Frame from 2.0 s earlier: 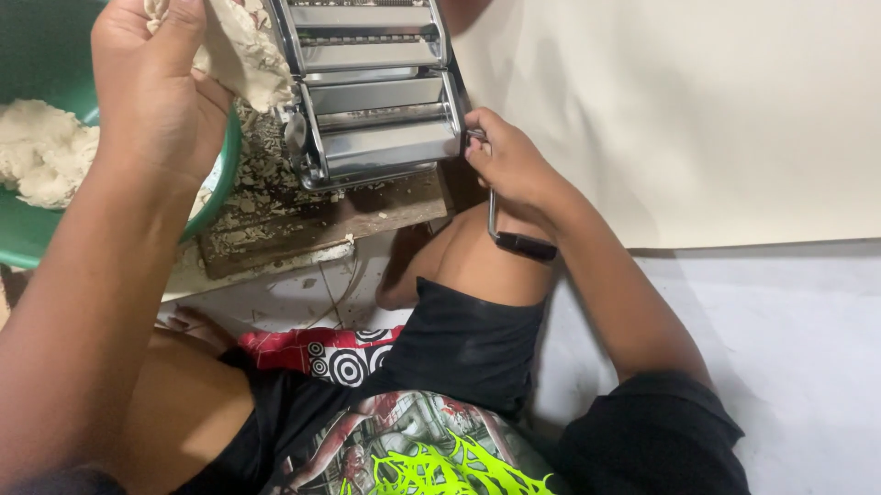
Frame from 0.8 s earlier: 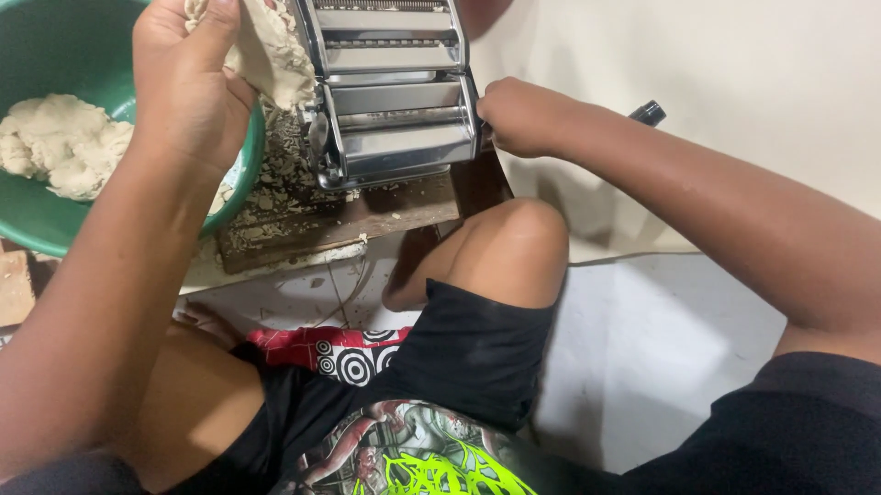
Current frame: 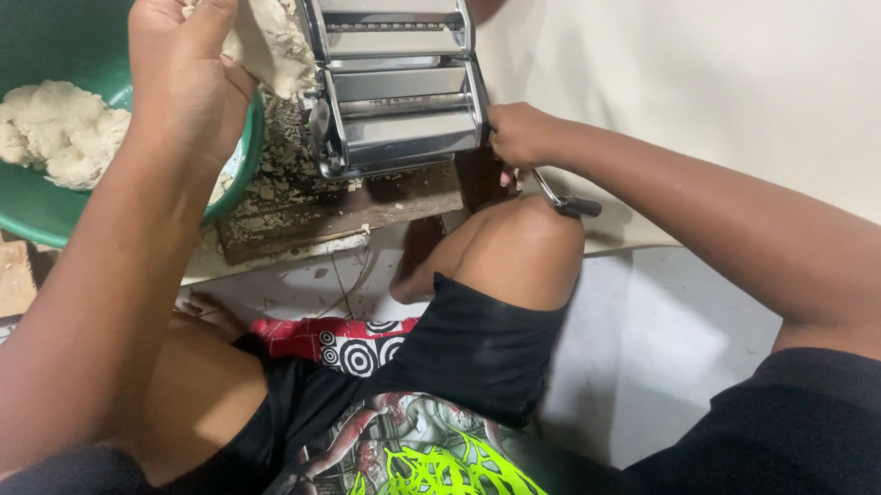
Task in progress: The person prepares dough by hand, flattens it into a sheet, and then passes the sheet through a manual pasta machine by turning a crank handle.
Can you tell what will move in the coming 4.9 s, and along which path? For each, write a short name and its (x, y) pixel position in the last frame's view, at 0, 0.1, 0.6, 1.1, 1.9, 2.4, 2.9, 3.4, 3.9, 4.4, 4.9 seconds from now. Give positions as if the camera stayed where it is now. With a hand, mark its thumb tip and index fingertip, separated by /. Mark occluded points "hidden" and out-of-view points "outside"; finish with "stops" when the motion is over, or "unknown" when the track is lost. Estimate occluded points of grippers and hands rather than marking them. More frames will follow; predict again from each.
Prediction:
flattened piece of dough: (275, 45) (273, 50) (264, 48) (268, 49) (419, 72) (435, 86) (443, 105) stops
metal crank handle with black grip: (546, 190) (545, 189) (551, 182) (558, 173) (524, 77) (498, 73) (490, 80) (485, 120) (490, 150) (525, 167) (546, 82)
left hand: outside outside outside outside (422, 49)/(400, 31) (396, 67)/(418, 64) (376, 119)/(407, 121) (380, 127)/(407, 127) (384, 121)/(412, 121) (428, 114)/(414, 123) (430, 112)/(418, 124)
right hand: (508, 139)/(483, 147) (506, 133)/(482, 134) (504, 133)/(493, 135) (508, 159)/(499, 127) (544, 22)/(538, 38) (487, 34)/(496, 36) (484, 46)/(480, 55) (486, 124)/(468, 116) (489, 185)/(498, 186) (544, 195)/(535, 156) outside/(588, 14)

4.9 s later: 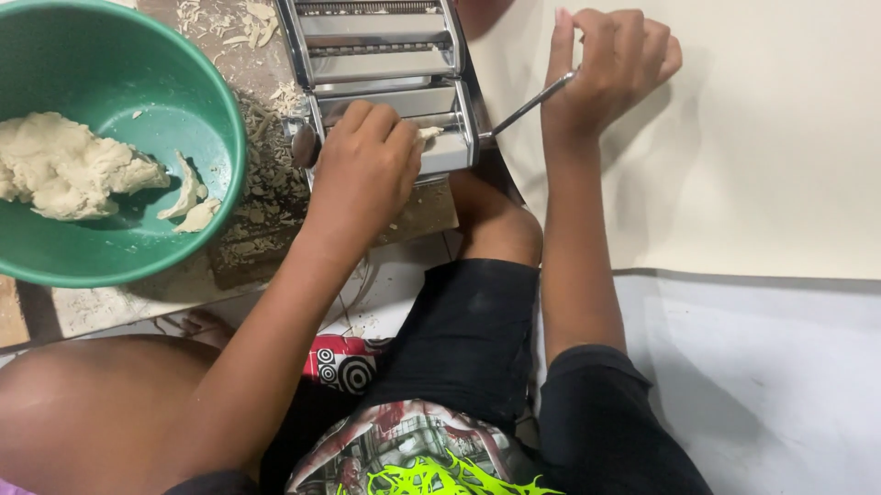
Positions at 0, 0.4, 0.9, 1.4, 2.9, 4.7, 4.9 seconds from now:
metal crank handle with black grip: (534, 102) (487, 84) (486, 143) (508, 185) (513, 83) (495, 118) (495, 118)
left hand: (415, 134)/(403, 147) (431, 166)/(410, 135) (430, 186)/(407, 132) (377, 159)/(410, 90) (387, 114)/(399, 88) unknown
right hand: (572, 8)/(576, 32) (487, 7)/(491, 37) (473, 157)/(472, 171) (529, 202)/(524, 235) outside/(546, 33) (416, 163)/(412, 160) (420, 163)/(417, 163)

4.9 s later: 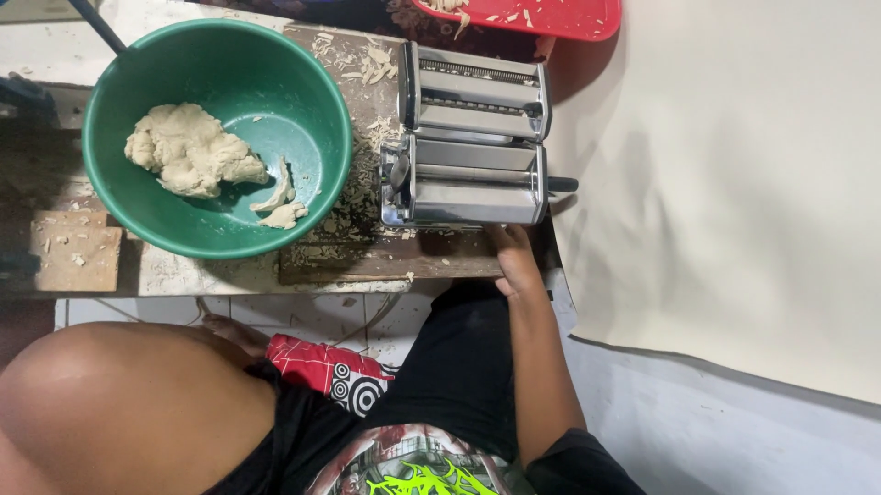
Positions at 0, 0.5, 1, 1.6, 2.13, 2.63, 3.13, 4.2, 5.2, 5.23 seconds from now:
flattened piece of dough: hidden hidden hidden hidden hidden (451, 260) (470, 203) (493, 156) (511, 175) (511, 177)
metal crank handle with black grip: (559, 186) (559, 186) (559, 186) (559, 186) (559, 186) (559, 186) (559, 186) hidden (547, 200) (547, 200)
right hand: (485, 212)/(481, 211) (485, 208)/(482, 205) (481, 242)/(499, 228) (483, 252)/(479, 264) (471, 239)/(463, 242) (511, 265)/(517, 228) (496, 221)/(513, 192) (512, 152)/(515, 139) (544, 195)/(535, 200) (544, 199)/(535, 206)

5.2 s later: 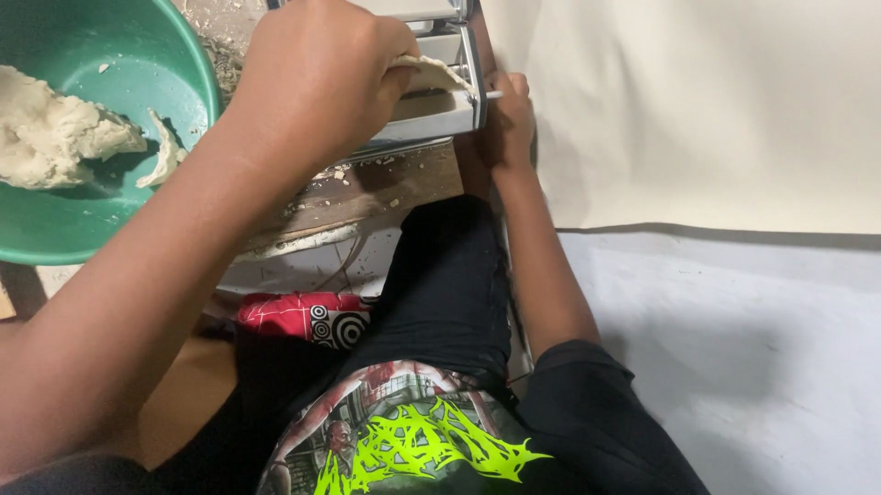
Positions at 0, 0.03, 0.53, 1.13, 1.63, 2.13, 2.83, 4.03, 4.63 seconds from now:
flattened piece of dough: (429, 74) (430, 77) (439, 96) (430, 103) (428, 88) hidden hidden hidden hidden
metal crank handle with black grip: (494, 95) (494, 95) (523, 145) (507, 32) (515, 138) (501, 21) (504, 90) (502, 92) (505, 103)
left hand: (399, 71)/(368, 83) (403, 73)/(370, 81) (371, 87)/(373, 94) (404, 125)/(398, 116) (387, 125)/(402, 113) (394, 191)/(390, 139) (279, 126)/(276, 130) (285, 110)/(285, 119) (298, 145)/(313, 145)
right hand: (488, 90)/(481, 98) (490, 94)/(481, 105) (547, 168)/(538, 177) outside (526, 160)/(524, 166) outside (480, 104)/(472, 111) (490, 140)/(490, 114) (442, 147)/(442, 166)

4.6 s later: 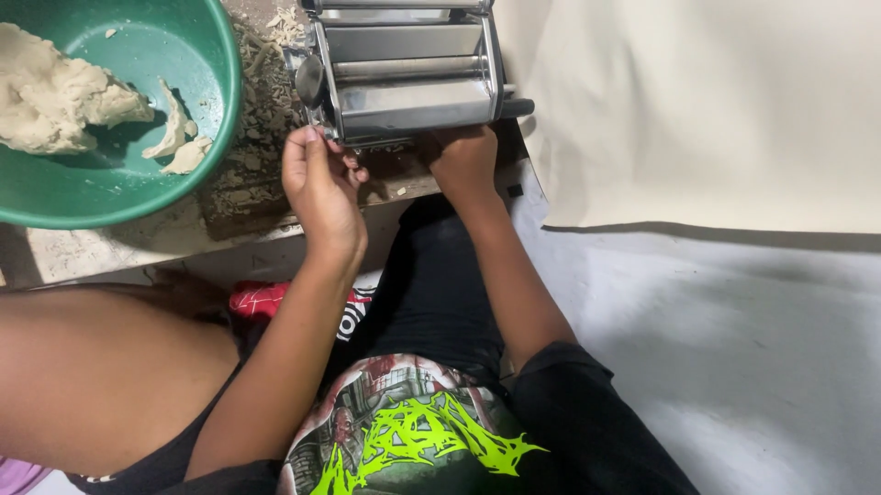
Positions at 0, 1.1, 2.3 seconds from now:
left hand: (309, 134)/(323, 135) (379, 148)/(374, 130) (374, 150)/(367, 126)
right hand: (447, 145)/(446, 164) (443, 145)/(432, 163) (424, 143)/(420, 144)

